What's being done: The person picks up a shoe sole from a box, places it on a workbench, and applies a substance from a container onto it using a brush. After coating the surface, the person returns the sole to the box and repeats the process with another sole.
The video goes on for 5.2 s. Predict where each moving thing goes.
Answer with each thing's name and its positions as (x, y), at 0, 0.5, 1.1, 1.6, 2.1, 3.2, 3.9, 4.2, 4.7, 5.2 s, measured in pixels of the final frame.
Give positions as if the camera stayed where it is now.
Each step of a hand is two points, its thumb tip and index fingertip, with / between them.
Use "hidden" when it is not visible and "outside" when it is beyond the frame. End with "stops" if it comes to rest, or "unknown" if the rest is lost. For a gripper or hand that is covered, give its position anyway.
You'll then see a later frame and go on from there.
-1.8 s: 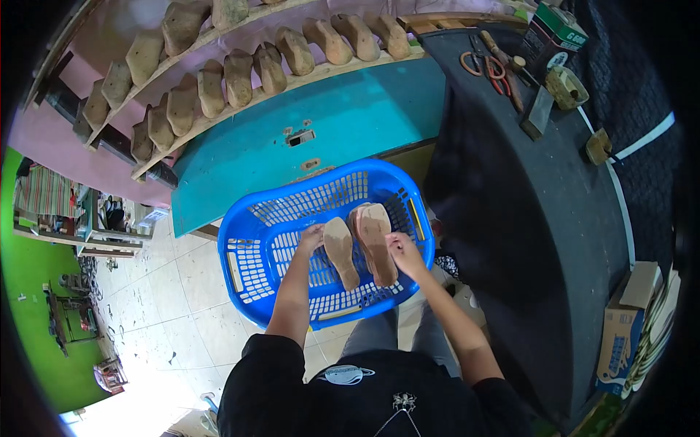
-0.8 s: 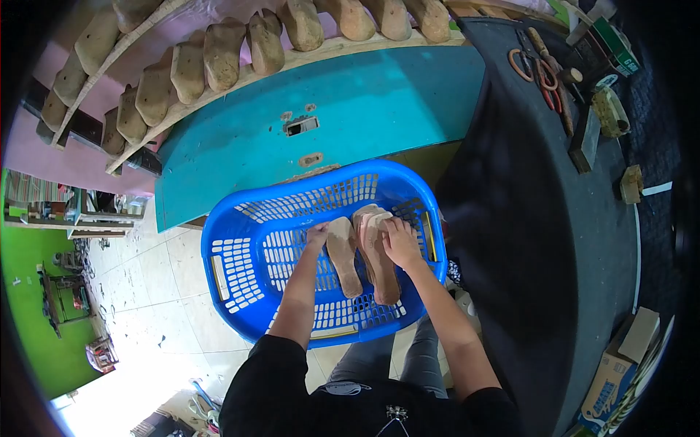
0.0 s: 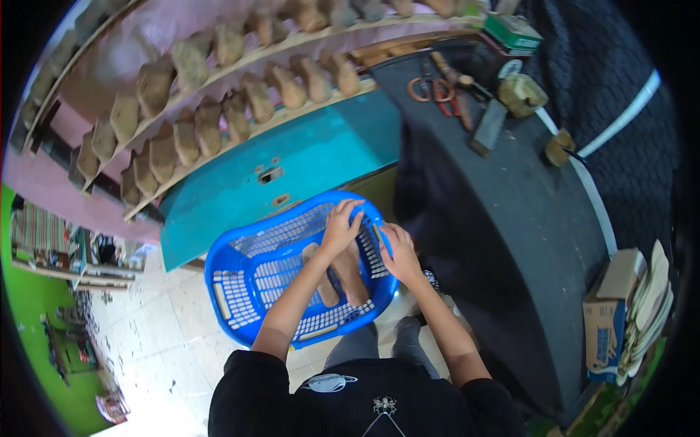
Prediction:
blue-handled glue brush: (574, 155) (574, 155) (574, 155) (574, 155) (574, 155) (574, 155) (572, 153) (575, 152) (580, 159) (564, 194)
left hand: (361, 214)/(362, 203) (586, 238)/(592, 228) (639, 301)/(649, 289) (642, 299)/(649, 286) (648, 281)/(646, 270) (518, 143)/(517, 149) (518, 161)/(517, 156) (520, 169)/(520, 166) (522, 166)/(516, 171) (527, 165)/(523, 157)
right hand: (384, 246)/(384, 228) (578, 268)/(590, 252) (635, 325)/(647, 326) (635, 318)/(649, 319) (632, 317)/(647, 319) (562, 237)/(570, 215) (575, 154)/(582, 151) (580, 155)/(583, 152) (587, 166)/(590, 161) (577, 206)/(580, 200)

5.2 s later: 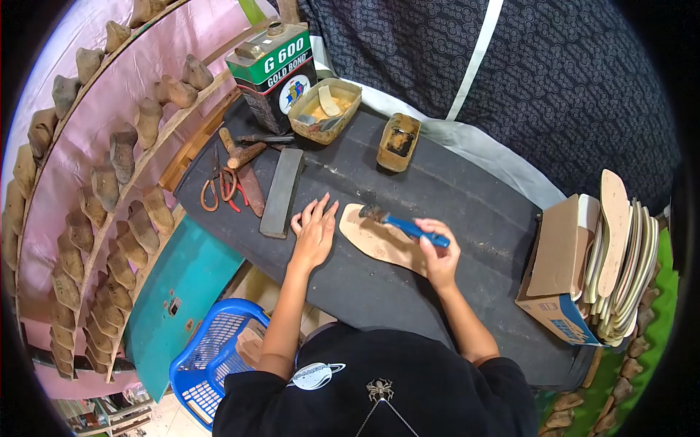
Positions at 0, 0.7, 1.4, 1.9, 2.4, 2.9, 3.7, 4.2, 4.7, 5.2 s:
blue-handled glue brush: (404, 225) (407, 247) (406, 251) (381, 267) (380, 265) (386, 269) (386, 264) (386, 256) (390, 252) (405, 255)
left hand: (334, 220)/(335, 205) (331, 195)/(336, 208) (339, 214)/(341, 219) stops
right hand: (421, 239)/(425, 228) (425, 259)/(426, 251) (427, 260)/(426, 253) (393, 284)/(394, 274) (389, 283)/(391, 272) (396, 284)/(398, 275) (394, 278)/(397, 267) (399, 270)/(402, 260) (403, 262)/(405, 254) (417, 259)/(420, 254)

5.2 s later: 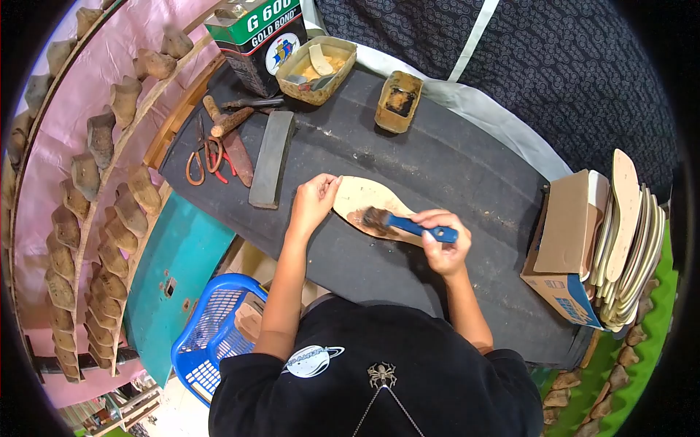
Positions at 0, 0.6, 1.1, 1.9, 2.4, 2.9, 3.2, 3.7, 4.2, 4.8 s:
blue-handled glue brush: (409, 225) (405, 221) (431, 227) (444, 161) (417, 89) (417, 100) (433, 96) (418, 183) (407, 205) (408, 199)
right hand: (423, 231)/(427, 225) (420, 227)/(422, 219) (441, 224)/(443, 220) (476, 157)/(471, 156) (423, 81)/(427, 82) (415, 96)/(420, 96) (452, 95)/(448, 93) (444, 175)/(434, 172) (420, 205)/(421, 201) (424, 195)/(423, 193)

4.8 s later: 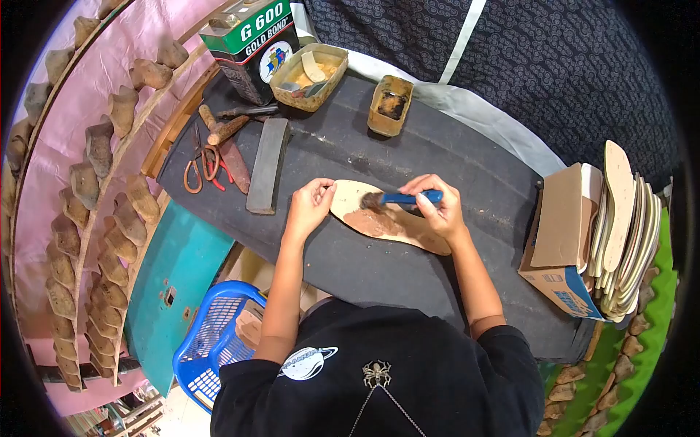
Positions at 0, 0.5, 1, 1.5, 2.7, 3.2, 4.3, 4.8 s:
blue-handled glue brush: (401, 199) (404, 188) (431, 195) (426, 194) (416, 186) (415, 180) (410, 180) (447, 207)
right hand: (416, 195)/(416, 193) (425, 178)/(419, 180) (444, 176)/(440, 181) (447, 176)/(442, 183) (440, 164)/(431, 173) (442, 161)/(432, 169) (426, 161)/(421, 172) (462, 184)/(460, 194)

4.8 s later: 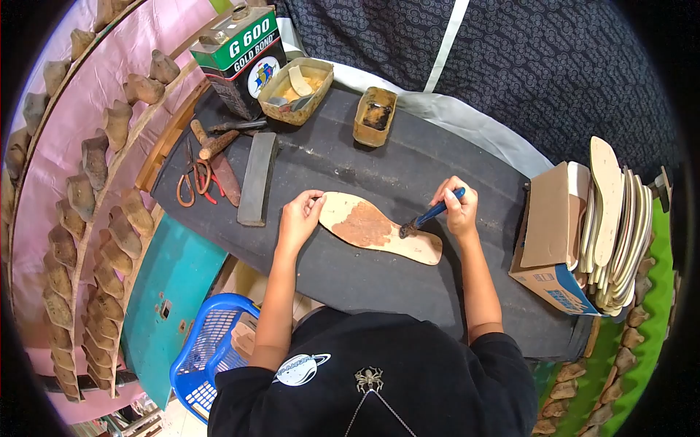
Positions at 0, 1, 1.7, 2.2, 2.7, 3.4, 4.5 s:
pale wooden-coloured shoe sole: (378, 231) (380, 230) (363, 203) stops
blue-handled glue brush: (431, 213) (387, 106) (414, 114) (403, 192) (414, 195) (424, 199) (442, 215)
left hand: (323, 198)/(320, 196) (320, 205)/(318, 197) (310, 167)/(312, 163) (312, 173)/(314, 170) stops
right hand: (445, 189)/(443, 200) (382, 97)/(391, 98) (450, 103)/(437, 107) (424, 180)/(419, 181) (441, 181)/(432, 184) (450, 180)/(440, 188) (465, 199)/(458, 206)

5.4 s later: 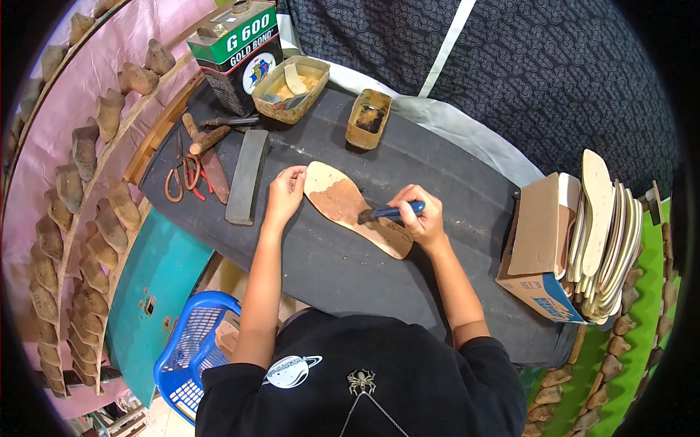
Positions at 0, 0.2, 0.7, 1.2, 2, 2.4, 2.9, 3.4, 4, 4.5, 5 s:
blue-handled glue brush: (390, 212) (417, 225) (400, 201) (420, 220) (421, 221) (421, 223) (436, 239) (434, 248) (434, 243) (431, 214) (384, 103)
right hand: (399, 201)/(403, 204) (417, 204)/(424, 211) (413, 187)/(413, 195) (422, 199)/(426, 208) (419, 200)/(431, 209) (425, 204)/(436, 216) (445, 220)/(451, 235) (441, 236)/(448, 248) (443, 230)/(448, 244) (445, 195)/(447, 208) (381, 84)/(394, 92)

